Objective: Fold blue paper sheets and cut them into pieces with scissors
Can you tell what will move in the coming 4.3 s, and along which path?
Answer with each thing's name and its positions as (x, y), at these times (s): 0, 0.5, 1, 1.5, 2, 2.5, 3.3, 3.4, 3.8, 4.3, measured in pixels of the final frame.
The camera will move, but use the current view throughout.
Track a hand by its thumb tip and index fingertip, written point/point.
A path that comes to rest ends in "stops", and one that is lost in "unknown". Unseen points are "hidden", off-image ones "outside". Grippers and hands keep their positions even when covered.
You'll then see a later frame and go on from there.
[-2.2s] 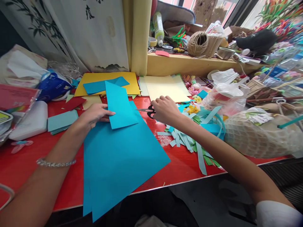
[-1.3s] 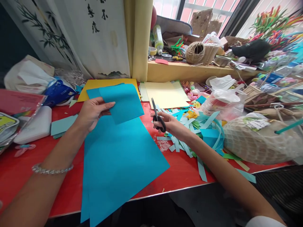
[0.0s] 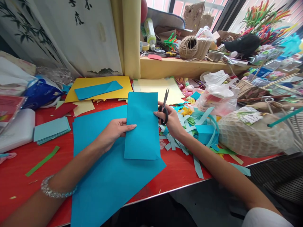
black-handled scissors: (164, 109) (157, 115) (155, 117) (156, 116) (155, 116) (156, 116) (160, 113) (159, 113) (160, 113) (157, 115)
folded blue paper sheet: (143, 126) (139, 139) (139, 141) (139, 140) (138, 139) (138, 139) (139, 130) (139, 130) (140, 130) (140, 137)
blue paper rectangle: (142, 126) (139, 139) (138, 141) (139, 140) (138, 139) (137, 139) (138, 130) (138, 130) (140, 130) (140, 137)
left hand: (138, 124)/(139, 121) (125, 109)/(125, 109) (125, 110)/(125, 112) (125, 111)/(123, 113) (123, 110)/(121, 110) (123, 109)/(121, 110) (125, 112)/(126, 113) (125, 111)/(126, 113) (127, 112)/(127, 114) (121, 108)/(121, 108)
right hand: (155, 113)/(154, 101) (149, 120)/(147, 110) (147, 122)/(146, 113) (147, 121)/(147, 113) (147, 121)/(147, 115) (147, 121)/(147, 115) (150, 117)/(151, 110) (150, 118)/(150, 110) (151, 117)/(150, 111) (148, 121)/(148, 112)

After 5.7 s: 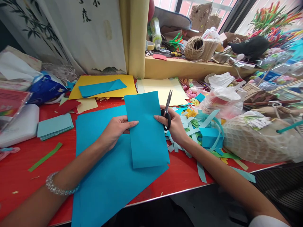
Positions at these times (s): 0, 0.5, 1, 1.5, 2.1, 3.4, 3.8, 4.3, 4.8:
black-handled scissors: (167, 112) (170, 110) (161, 115) (154, 122) (163, 116) (163, 115) (165, 113) (155, 125) (156, 124)
folded blue paper sheet: (146, 130) (147, 121) (120, 97) (103, 86) (122, 100) (137, 108) (128, 98) (100, 79) (107, 79)
blue paper rectangle: (146, 130) (146, 121) (120, 97) (102, 86) (121, 100) (137, 108) (128, 98) (100, 79) (106, 79)
left hand: (140, 120)/(140, 119) (142, 122)/(143, 119) (121, 105)/(118, 103) (110, 98)/(106, 96) (123, 106)/(121, 105) (138, 121)/(135, 112) (131, 115)/(127, 108) (115, 102)/(108, 95) (122, 106)/(117, 96)
right hand: (157, 116)/(155, 107) (159, 114)/(160, 105) (154, 116)/(150, 117) (149, 123)/(147, 128) (151, 121)/(154, 116) (153, 120)/(153, 113) (155, 114)/(156, 113) (147, 127)/(156, 136) (147, 125)/(149, 133)

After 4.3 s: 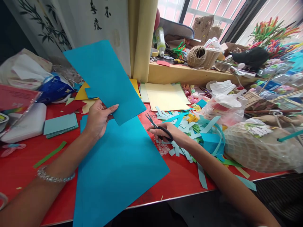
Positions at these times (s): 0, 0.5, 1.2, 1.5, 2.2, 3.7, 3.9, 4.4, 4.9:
folded blue paper sheet: (108, 83) (114, 83) (112, 80) (113, 81) (120, 85) (124, 91) (125, 93) (129, 96) (129, 96)
blue paper rectangle: (107, 83) (114, 83) (111, 80) (112, 81) (120, 85) (124, 91) (125, 93) (128, 96) (128, 96)
left hand: (120, 104)/(114, 97) (127, 108)/(122, 99) (125, 107)/(121, 100) (126, 107)/(120, 100) (128, 111)/(126, 104) (131, 114)/(124, 114) (132, 116)/(122, 118) (133, 117)/(125, 118) (134, 118)/(120, 120)
right hand: (149, 130)/(158, 139) (150, 128)/(152, 136) (148, 129)/(158, 139) (148, 129)/(157, 139) (149, 128)/(158, 140) (150, 128)/(156, 139) stops

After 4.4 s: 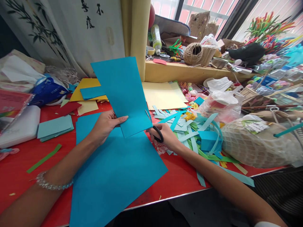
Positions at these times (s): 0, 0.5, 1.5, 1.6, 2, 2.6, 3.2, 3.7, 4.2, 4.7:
folded blue paper sheet: (124, 96) (124, 96) (129, 101) (129, 101) (130, 103) (129, 102) (130, 103) (129, 104) (134, 108) (134, 109)
blue paper rectangle: (124, 96) (123, 96) (128, 101) (129, 101) (130, 103) (129, 102) (129, 103) (129, 104) (134, 108) (133, 108)
left hand: (129, 117)/(121, 119) (130, 118)/(116, 121) (132, 120)/(122, 121) (132, 121)/(123, 122) (133, 122)/(128, 120) (134, 121)/(128, 121) (134, 121)/(129, 121) (134, 121)/(129, 121) (136, 124)/(134, 121) (137, 124)/(134, 122)
right hand: (148, 130)/(155, 138) (148, 129)/(153, 139) (148, 129)/(152, 137) (148, 128)/(152, 136) (147, 126)/(153, 135) (146, 127)/(156, 136) (147, 126)/(154, 137) (146, 126)/(154, 137) (148, 124)/(160, 134) (148, 125)/(159, 134)

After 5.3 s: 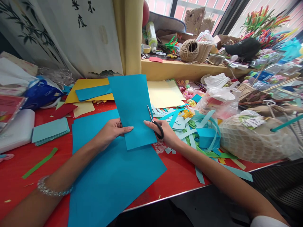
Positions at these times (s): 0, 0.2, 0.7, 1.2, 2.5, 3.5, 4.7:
black-handled scissors: (155, 124) (154, 124) (155, 123) (155, 123) (158, 120) (160, 118) (165, 116)
folded blue paper sheet: (134, 112) (133, 112) (136, 115) (137, 117) (141, 122) (144, 125) (148, 131)
blue paper rectangle: (133, 112) (133, 112) (135, 115) (137, 117) (141, 122) (144, 125) (149, 130)
left hand: (136, 126)/(133, 125) (136, 127)/(133, 124) (138, 129)/(137, 126) (139, 132)/(139, 127) (142, 135)/(144, 130) (146, 138)/(147, 134) (146, 141)/(149, 137)
right hand: (145, 122)/(158, 132) (146, 123)/(156, 133) (147, 122)/(152, 131) (147, 122)/(149, 129) (151, 118)/(150, 128) (153, 115)/(153, 125) (158, 111)/(161, 122)

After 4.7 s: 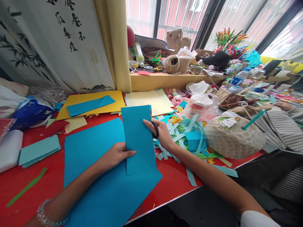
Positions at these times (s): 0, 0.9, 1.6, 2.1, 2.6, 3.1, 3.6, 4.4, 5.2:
black-handled scissors: (153, 125) (158, 116) (116, 170) (116, 170) (116, 170) (116, 170) (116, 170) hidden hidden
folded blue paper sheet: (139, 140) (116, 120) (120, 124) (104, 124) (102, 116) (127, 134) (134, 137) (136, 189) (140, 193)
blue paper rectangle: (139, 140) (116, 120) (119, 125) (140, 117) (97, 154) stops
left hand: (138, 150)/(141, 146) (120, 132)/(117, 131) (120, 136)/(122, 128) (103, 122)/(104, 119) (95, 119)/(99, 107) (109, 122)/(108, 106) (100, 125)/(96, 125) (121, 144)/(127, 131) (125, 146)/(127, 148)
right hand: (146, 122)/(150, 131) (148, 118)/(151, 109) (132, 132)/(129, 127) (144, 119)/(147, 126) (121, 113)/(123, 128) (126, 119)/(136, 123) (117, 112)/(138, 123) (130, 141)/(127, 129) (129, 144)/(127, 146)

